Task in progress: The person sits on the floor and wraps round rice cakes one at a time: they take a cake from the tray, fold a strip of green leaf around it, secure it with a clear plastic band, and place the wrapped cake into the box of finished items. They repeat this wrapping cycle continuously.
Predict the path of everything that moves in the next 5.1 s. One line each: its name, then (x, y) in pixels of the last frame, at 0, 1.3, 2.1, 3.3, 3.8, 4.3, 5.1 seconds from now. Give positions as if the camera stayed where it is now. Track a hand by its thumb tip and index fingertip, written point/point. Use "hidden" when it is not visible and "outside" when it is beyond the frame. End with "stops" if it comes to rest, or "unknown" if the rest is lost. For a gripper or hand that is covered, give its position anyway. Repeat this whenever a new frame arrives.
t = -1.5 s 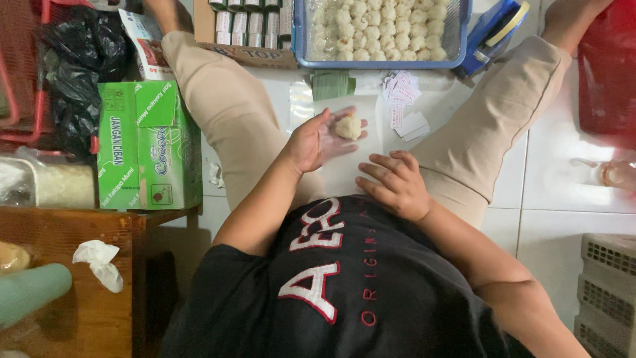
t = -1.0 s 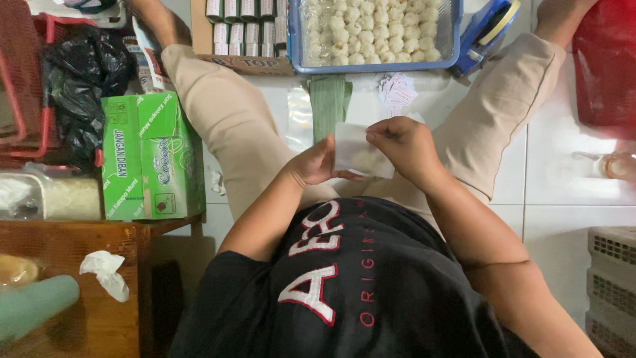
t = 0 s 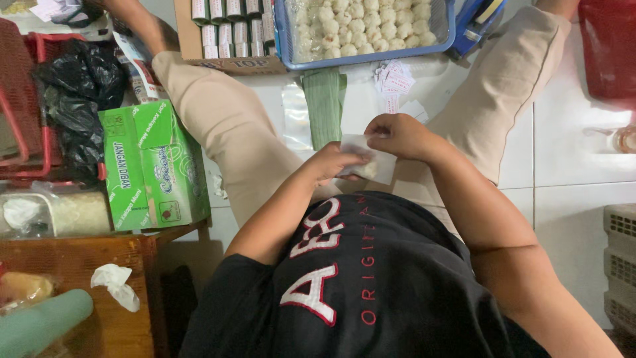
round rice cake in translucent sheet: (365, 164) (367, 153) (365, 138) (349, 140) (352, 137) hidden hidden
green leaf strip wrapper: hidden (320, 117) (319, 119) (350, 145) (356, 142) (366, 130) (363, 152)
left hand: (364, 159)/(369, 154) (323, 115)/(298, 110) (316, 116)/(312, 114) (345, 129)/(353, 126) (353, 139)/(359, 130) (365, 152)/(368, 136) (359, 151)/(360, 144)
right hand: (370, 142)/(370, 137) (369, 149)/(365, 151) (370, 140)/(365, 134) (375, 144)/(351, 130) (360, 172)/(349, 156) (372, 140)/(384, 125) (365, 140)/(364, 123)

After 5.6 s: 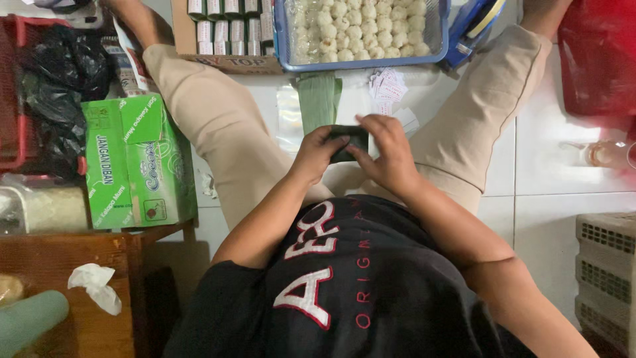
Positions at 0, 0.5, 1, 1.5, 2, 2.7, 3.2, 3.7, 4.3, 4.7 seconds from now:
green leaf strip wrapper: (349, 142) (352, 144) (341, 141) (346, 135) (352, 146) (351, 151) (352, 147) (347, 144) (338, 136) (334, 144)
clear plastic band: hidden hidden hidden hidden (286, 114) (285, 126) (287, 117) (289, 110) (320, 141) (316, 145)
left hand: (344, 139)/(349, 132) (347, 141)/(350, 133) (332, 136)/(338, 127) (346, 143)/(343, 124) (311, 123)/(299, 112) (275, 112)/(274, 106) (293, 117)/(282, 122) (297, 121)/(299, 105) (323, 137)/(324, 126) (317, 147)/(321, 133)
right hand: (355, 150)/(362, 123) (363, 142)/(361, 120) (350, 157)/(338, 141) (353, 141)/(350, 128) (356, 148)/(354, 142) (354, 153)/(353, 147) (355, 149)/(354, 144) (352, 146)/(348, 142) (344, 137)/(339, 130) (344, 144)/(335, 137)

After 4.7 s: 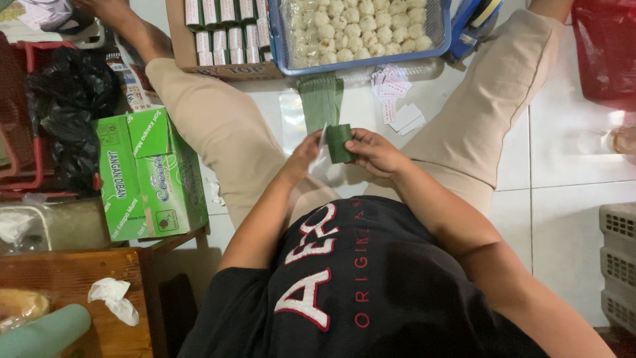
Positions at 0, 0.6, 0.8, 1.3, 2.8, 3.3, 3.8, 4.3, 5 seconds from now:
green leaf strip wrapper: (339, 143) (361, 131) (361, 128) (360, 127) (338, 147) (321, 154) (326, 156) (331, 143) (339, 137)
clear plastic band: (321, 145) (326, 136) (330, 136) (348, 134) (340, 151) (330, 157) (334, 158) hidden hidden
white label with red print: hidden hidden hidden hidden hidden hidden (393, 109) (353, 142) (345, 138)
left hand: (322, 147)/(326, 132) (317, 132)/(334, 118) (327, 119)/(332, 115) (343, 128)/(348, 117) (340, 149)/(331, 129) (318, 159)/(309, 139) (323, 159)/(313, 140) (330, 145)/(318, 122) (340, 142)/(322, 113)
right hand: (349, 143)/(340, 137) (372, 132)/(362, 124) (368, 132)/(362, 121) (365, 130)/(358, 119) (349, 150)/(343, 143) (397, 102)/(399, 89) (396, 108)/(400, 102) (362, 138)/(362, 139) (355, 140)/(357, 135)

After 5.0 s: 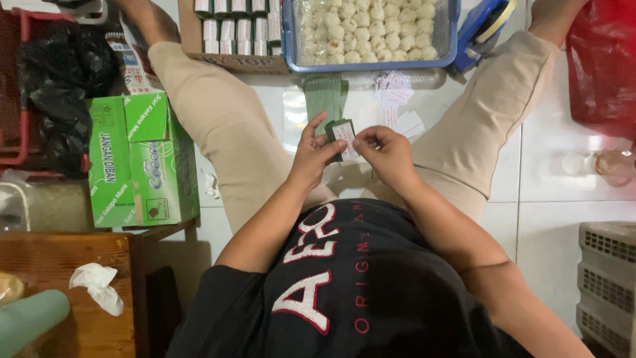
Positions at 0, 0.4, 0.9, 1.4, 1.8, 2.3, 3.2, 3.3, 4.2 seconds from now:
green leaf strip wrapper: (340, 139) (342, 139) (341, 145) (344, 146) (344, 153) (342, 158) (344, 161) (345, 161) (339, 160)
white label with red print: (346, 140) (343, 140) (346, 147) (348, 153) (349, 154) (350, 148) hidden hidden hidden
left hand: (340, 144)/(324, 115) (343, 143)/(327, 114) (349, 151)/(348, 138) (344, 146)/(341, 137) (344, 148)/(344, 143) (342, 146)/(344, 143) (346, 168)/(341, 153) (347, 167)/(342, 153) (340, 166)/(337, 152)
right hand: (355, 143)/(358, 139) (354, 146)/(355, 142) (361, 150)/(353, 131) (356, 151)/(355, 132) (362, 155)/(373, 136) (353, 169)/(353, 153) (360, 159)/(358, 150) (377, 126)/(378, 117) (466, 74)/(465, 79)

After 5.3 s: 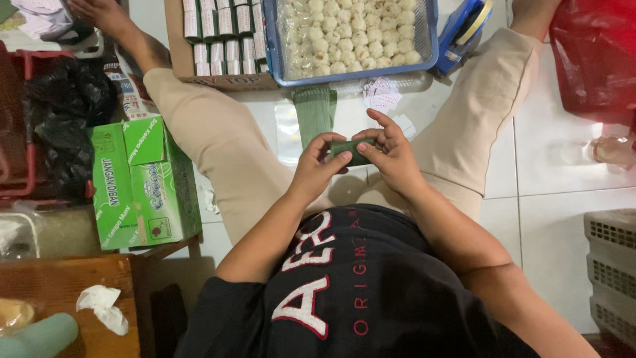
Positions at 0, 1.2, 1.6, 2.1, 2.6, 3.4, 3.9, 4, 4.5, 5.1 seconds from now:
green leaf strip wrapper: (352, 151) (342, 157) (349, 162) (355, 163) (330, 141) hidden hidden hidden hidden (246, 51)
white label with red print: hidden hidden hidden (354, 159) (325, 144) hidden hidden hidden hidden (245, 50)
left hand: (346, 156)/(342, 141) (343, 165)/(339, 149) (346, 171)/(342, 150) (349, 178)/(343, 155) (338, 166)/(330, 131) (264, 74)/(234, 56) (318, 145)/(312, 131) (343, 185)/(336, 164) (345, 180)/(346, 177) (293, 154)/(275, 117)
right hand: (361, 148)/(371, 112) (354, 161)/(360, 134) (366, 161)/(357, 136) (359, 177)/(355, 154) (354, 174)/(358, 121) (367, 171)/(368, 150) (356, 193)/(354, 174) (354, 185)/(358, 165) (365, 148)/(372, 141) (353, 144)/(366, 136)

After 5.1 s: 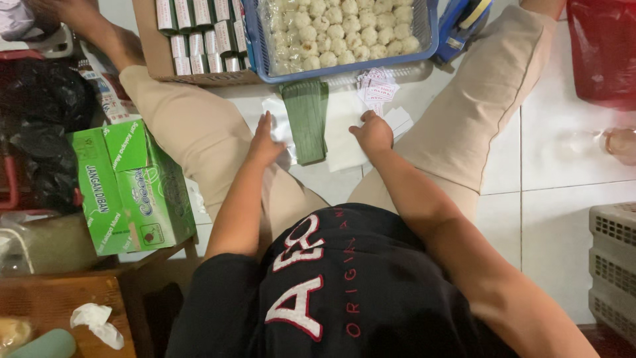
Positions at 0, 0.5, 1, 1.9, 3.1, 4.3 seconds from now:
translucent white wrapping sheet: (344, 129) (344, 129) (343, 127) outside (345, 27) (337, 29)
left hand: (288, 141)/(267, 103) (337, 128)/(336, 104) (347, 130)/(344, 125) (336, 135)/(342, 134) (372, 156)/(379, 151) (379, 157)/(384, 153)
right hand: (350, 129)/(363, 120) (348, 135)/(362, 125) (347, 135)/(361, 101) (365, 37)/(360, 6) (343, 48)/(357, 36) (337, 52)/(334, 45)

